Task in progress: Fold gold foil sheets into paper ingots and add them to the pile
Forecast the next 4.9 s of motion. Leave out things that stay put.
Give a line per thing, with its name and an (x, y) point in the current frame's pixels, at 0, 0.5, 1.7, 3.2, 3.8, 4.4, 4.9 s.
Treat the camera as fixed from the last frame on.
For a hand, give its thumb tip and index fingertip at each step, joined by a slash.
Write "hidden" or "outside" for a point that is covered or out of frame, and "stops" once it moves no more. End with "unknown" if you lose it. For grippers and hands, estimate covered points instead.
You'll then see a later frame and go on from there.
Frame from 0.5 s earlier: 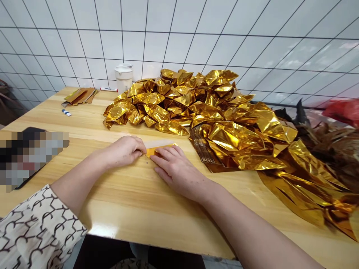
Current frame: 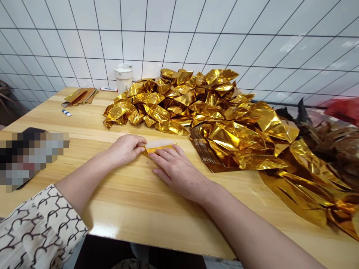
left hand: (141, 148)/(146, 147) (143, 150)/(141, 147) (146, 154)/(146, 157) (155, 172)/(158, 156) (156, 176)/(158, 159) (141, 149)/(150, 149) (137, 144)/(142, 139)
right hand: (153, 168)/(147, 158) (148, 172)/(146, 159) (168, 154)/(163, 154) (165, 149)/(167, 153) (164, 150)/(165, 146) (163, 149)/(162, 145) (163, 149)/(162, 147)

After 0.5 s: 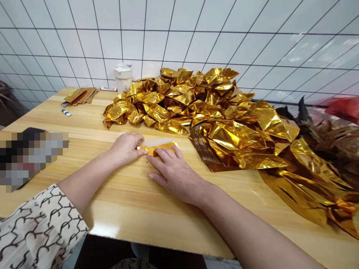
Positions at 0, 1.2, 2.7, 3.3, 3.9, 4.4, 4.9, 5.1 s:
gold foil paper ingot: (156, 147) (158, 148) (156, 150) (155, 151) (153, 151) stops
left hand: (143, 150)/(141, 147) (146, 153)/(146, 156) (155, 171)/(158, 155) (156, 176)/(158, 159) (141, 148)/(150, 148) (137, 144)/(142, 139) (137, 144)/(142, 144) (136, 142)/(140, 146)
right hand: (148, 171)/(146, 158) (168, 154)/(163, 153) (165, 149)/(167, 152) (164, 149)/(165, 146) (163, 148)/(162, 145) (163, 149)/(162, 147) (164, 150)/(163, 151) (164, 148)/(163, 152)

